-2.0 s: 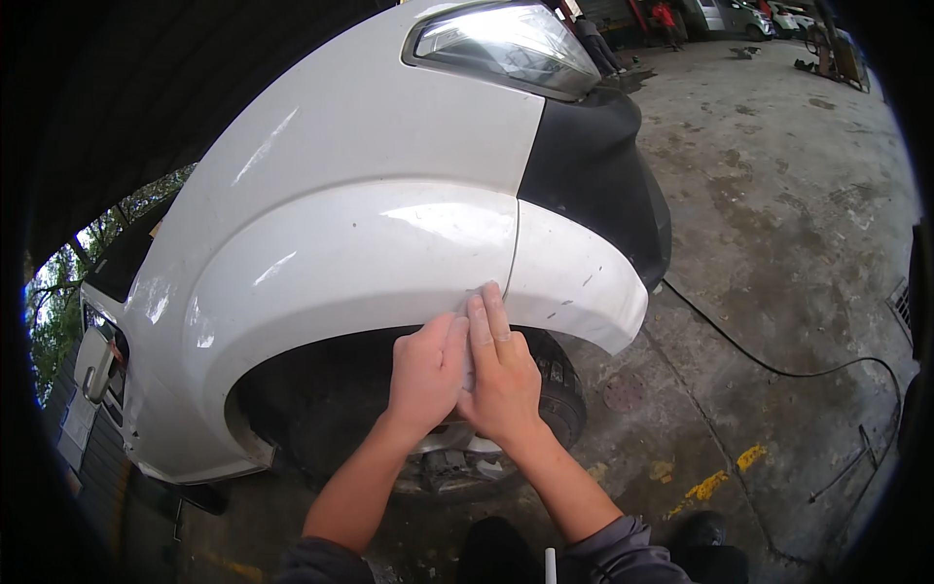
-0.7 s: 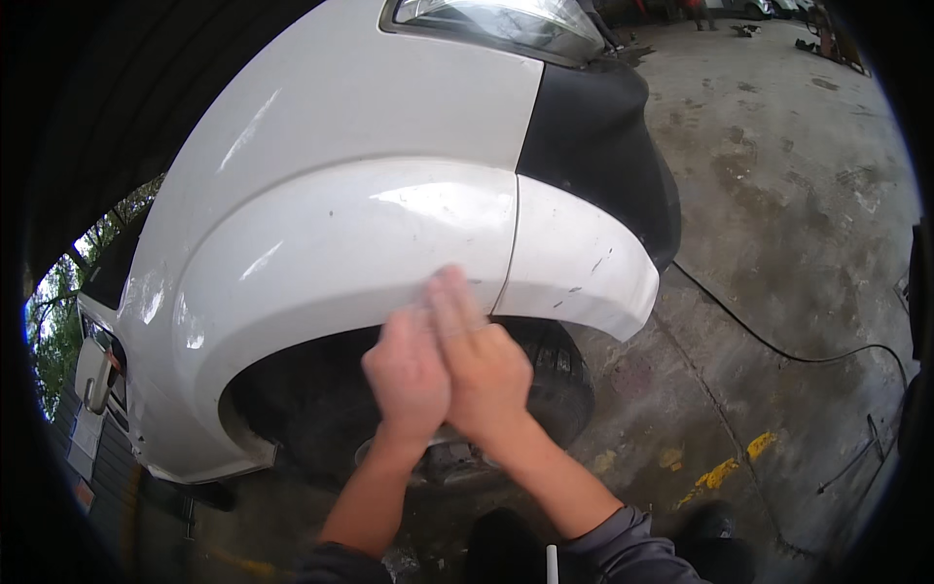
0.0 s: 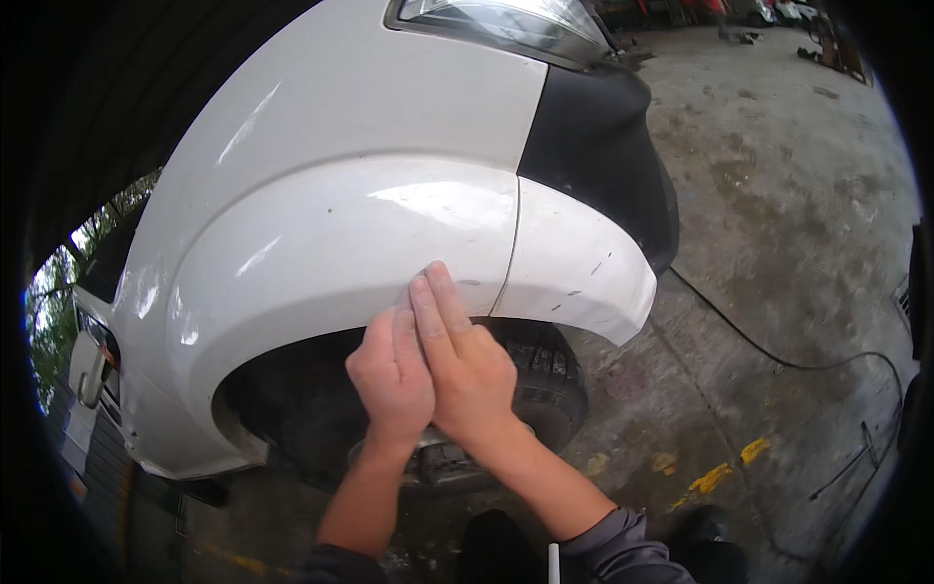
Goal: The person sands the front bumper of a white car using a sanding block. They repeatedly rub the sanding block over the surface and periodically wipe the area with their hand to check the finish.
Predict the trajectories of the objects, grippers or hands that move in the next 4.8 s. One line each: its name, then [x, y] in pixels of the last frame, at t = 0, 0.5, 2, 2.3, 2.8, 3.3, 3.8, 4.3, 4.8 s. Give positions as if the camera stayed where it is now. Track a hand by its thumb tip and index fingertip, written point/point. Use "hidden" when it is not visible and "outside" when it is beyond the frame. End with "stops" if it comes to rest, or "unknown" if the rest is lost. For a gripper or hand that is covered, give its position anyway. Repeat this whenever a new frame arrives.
folded pink sandpaper disc: [414, 318] [416, 331] [450, 330] [423, 327] [408, 317] [451, 340] [722, 354] [567, 392] [438, 420]
left hand: [423, 314]/[429, 314] [421, 322]/[424, 316] [440, 325]/[444, 313] [433, 319]/[438, 313] [419, 315]/[426, 318] [430, 328]/[430, 313] [589, 296]/[584, 236] [384, 274]/[346, 217] [223, 371]/[192, 346]
right hand: [451, 341]/[449, 278] [436, 344]/[434, 294] [454, 344]/[461, 292] [445, 347]/[445, 291] [447, 346]/[435, 280] [449, 352]/[474, 271] [701, 345]/[723, 299] [523, 420]/[583, 321] [422, 456]/[420, 355]

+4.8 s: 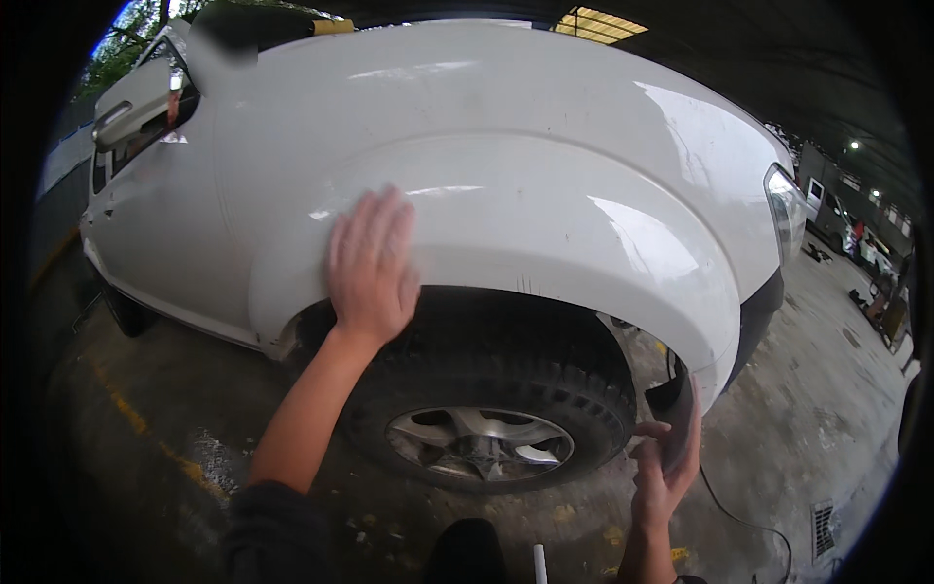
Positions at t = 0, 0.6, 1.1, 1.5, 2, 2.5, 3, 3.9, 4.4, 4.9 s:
folded pink sandpaper disc: [680, 423] [626, 430] [566, 448] [502, 454] [512, 456] [584, 341] [574, 314] [567, 311] [570, 310] [556, 302]
left hand: [416, 265]/[399, 209] [552, 317]/[584, 283] [576, 335]/[604, 292] [617, 298]/[605, 223] [516, 281]/[545, 247] [502, 221]/[522, 193] [516, 208]/[533, 173] stops
right hand: [637, 448]/[685, 379] [598, 463]/[626, 384] [560, 479]/[560, 424] [509, 484]/[492, 432] [519, 485]/[501, 431] [607, 378]/[573, 306] [597, 349]/[564, 273] [560, 353]/[554, 265] [562, 350]/[548, 264] [549, 336]/[549, 256]

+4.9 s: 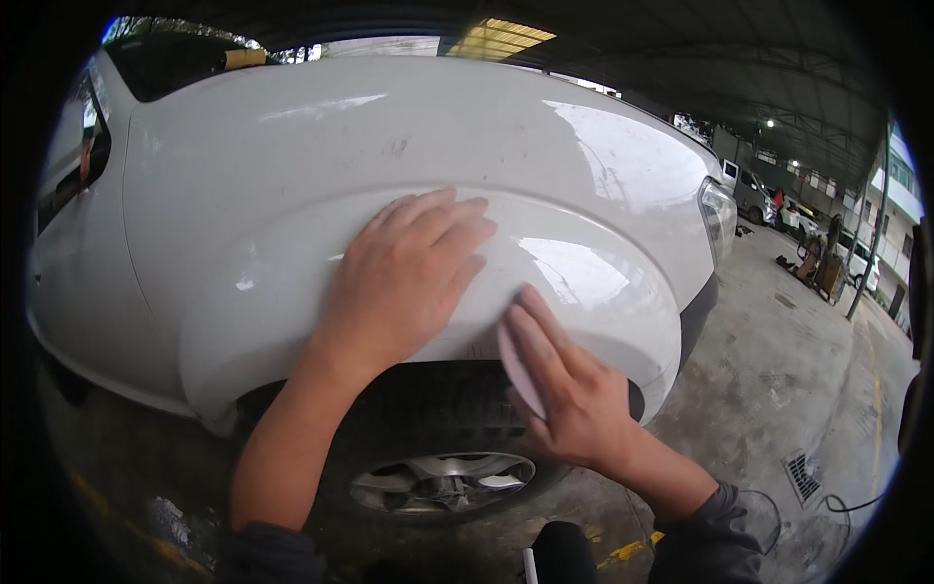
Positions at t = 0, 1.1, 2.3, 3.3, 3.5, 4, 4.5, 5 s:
folded pink sandpaper disc: [520, 361] [518, 362] [500, 371] [506, 357] [450, 336] [450, 340] [488, 502] [514, 524]
left hand: [467, 265]/[485, 231] [462, 257]/[480, 231] [456, 251]/[476, 229] [447, 236]/[469, 209] [451, 240]/[466, 212] [442, 239]/[461, 213] [450, 278]/[422, 213] [549, 292]/[527, 225]
right hand: [516, 393]/[508, 317] [512, 394]/[512, 315] [486, 397]/[489, 322] [476, 381]/[500, 300] [457, 377]/[479, 302] [464, 375]/[479, 303] [480, 527]/[473, 475] [519, 549]/[500, 519]

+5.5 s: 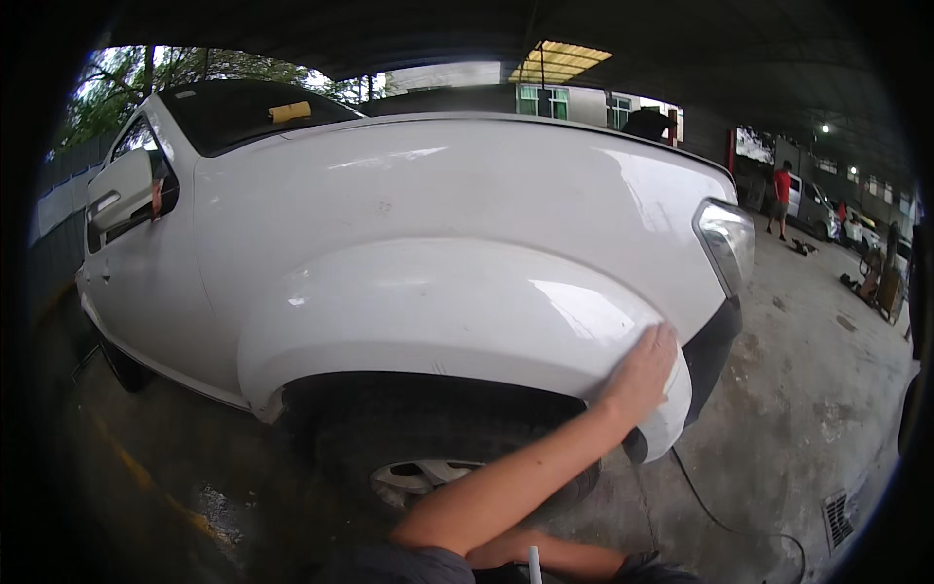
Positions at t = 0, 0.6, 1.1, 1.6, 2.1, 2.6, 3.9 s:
folded pink sandpaper disc: [453, 531] [402, 524] [351, 514] [319, 511] [315, 509] [321, 517] [292, 475]
left hand: [655, 388]/[660, 331] [353, 316]/[317, 273] [269, 377]/[259, 336] [304, 375]/[295, 316] [285, 384]/[275, 338] [285, 434]/[274, 413] [289, 429]/[299, 424]
right hand: [444, 557]/[434, 539] [406, 542]/[403, 521] [336, 525]/[348, 504] [306, 521]/[325, 504] [306, 520]/[321, 500] [313, 528]/[324, 507] [283, 470]/[310, 467]

